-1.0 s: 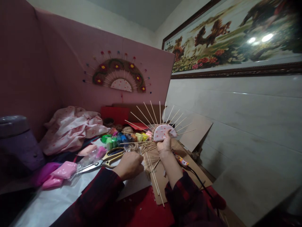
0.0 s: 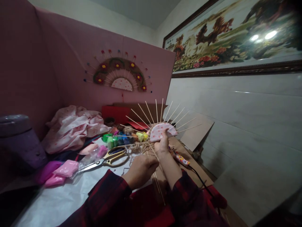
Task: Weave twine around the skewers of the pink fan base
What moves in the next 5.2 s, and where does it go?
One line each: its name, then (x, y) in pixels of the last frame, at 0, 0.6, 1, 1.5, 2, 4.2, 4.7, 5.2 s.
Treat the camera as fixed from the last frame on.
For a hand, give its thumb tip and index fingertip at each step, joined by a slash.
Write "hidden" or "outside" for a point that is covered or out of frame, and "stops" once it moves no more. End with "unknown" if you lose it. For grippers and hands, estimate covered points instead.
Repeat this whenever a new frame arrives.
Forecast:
pink fan base with skewers: (162, 131) (164, 130) (160, 131) (154, 134) (147, 136) (146, 131) (148, 131) (150, 131)
jute twine: (152, 150) (139, 135) (138, 134) (129, 140) (128, 136) (123, 132) (121, 130) (119, 127)
left hand: (157, 164)/(154, 172) (130, 135)/(129, 136) (126, 134)/(123, 135) (126, 136)/(124, 138) (123, 134)/(121, 136) (114, 129)/(113, 130) (108, 126)/(107, 127) (102, 121)/(102, 122)

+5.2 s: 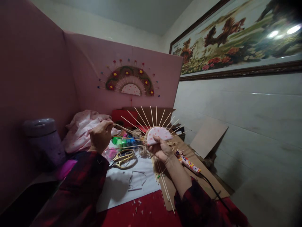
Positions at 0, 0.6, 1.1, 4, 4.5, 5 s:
pink fan base with skewers: (159, 135) (155, 136) (150, 139) (159, 135) (163, 132) (157, 135)
jute twine: (128, 130) (135, 136) (135, 142) (133, 133) (134, 133) (143, 141)
left hand: (113, 124)/(113, 125) (127, 136)/(128, 138) (130, 142)/(131, 144) (119, 128)/(119, 130) (120, 129)/(119, 131) (146, 144)/(146, 145)
right hand: (157, 133)/(151, 134) (162, 143)/(155, 143) (148, 139)/(143, 139) (160, 131)/(156, 131) (161, 130)/(157, 129) (157, 135)/(153, 133)

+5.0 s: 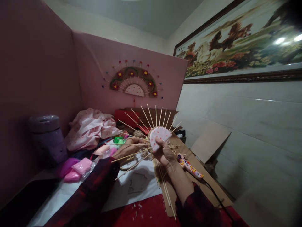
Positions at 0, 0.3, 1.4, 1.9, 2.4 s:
jute twine: (145, 143) (145, 141) hidden (138, 138) (132, 132)

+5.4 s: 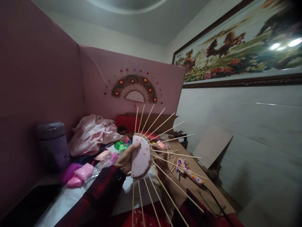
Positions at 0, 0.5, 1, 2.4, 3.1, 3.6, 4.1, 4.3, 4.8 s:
pink fan base with skewers: (141, 156) (132, 158) (120, 164) (121, 162) (123, 164) (123, 164) (124, 164) (124, 165) (120, 160)
jute twine: hidden hidden (146, 148) (138, 160) hidden hidden (136, 161) (137, 162) (140, 153)
left hand: (140, 145)/(144, 146) (136, 148)/(140, 146) (125, 153)/(128, 150) (120, 146)/(125, 148) (122, 149)/(125, 150) (123, 149)/(127, 150) (123, 149)/(126, 150) (124, 149)/(127, 149) (120, 146)/(122, 146)

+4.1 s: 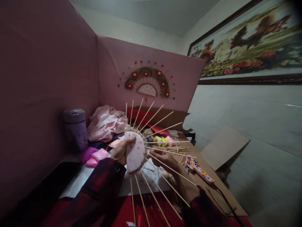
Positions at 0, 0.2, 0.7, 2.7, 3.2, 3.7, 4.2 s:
pink fan base with skewers: (135, 152) (136, 153) (132, 148) (133, 146) (135, 147) (126, 140) (124, 140)
jute twine: (148, 151) (148, 152) (151, 144) hidden hidden hidden (153, 147)
left hand: (135, 139)/(138, 140) (136, 139)/(139, 139) (132, 136)/(134, 136) (132, 137)/(135, 134) (137, 141)/(138, 138) (129, 136)/(131, 135) (126, 135)/(126, 133)
right hand: (171, 169)/(161, 167) (169, 167)/(162, 166) (169, 156)/(163, 158) unknown

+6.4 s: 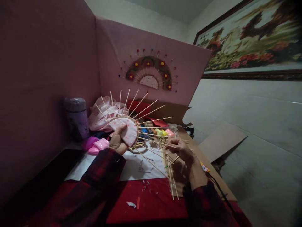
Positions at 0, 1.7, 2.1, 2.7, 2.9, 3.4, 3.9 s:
pink fan base with skewers: (126, 130) (142, 119) (141, 116) (136, 111) (132, 110) (130, 110) (139, 114)
jute twine: (153, 142) hidden hidden (153, 132) (154, 132) (153, 132) (146, 138)
left hand: (128, 126)/(129, 123) (144, 113)/(145, 112) (142, 111)/(145, 110) (136, 105)/(140, 104) (133, 103)/(136, 103) (131, 104)/(134, 102) (138, 108)/(143, 106)

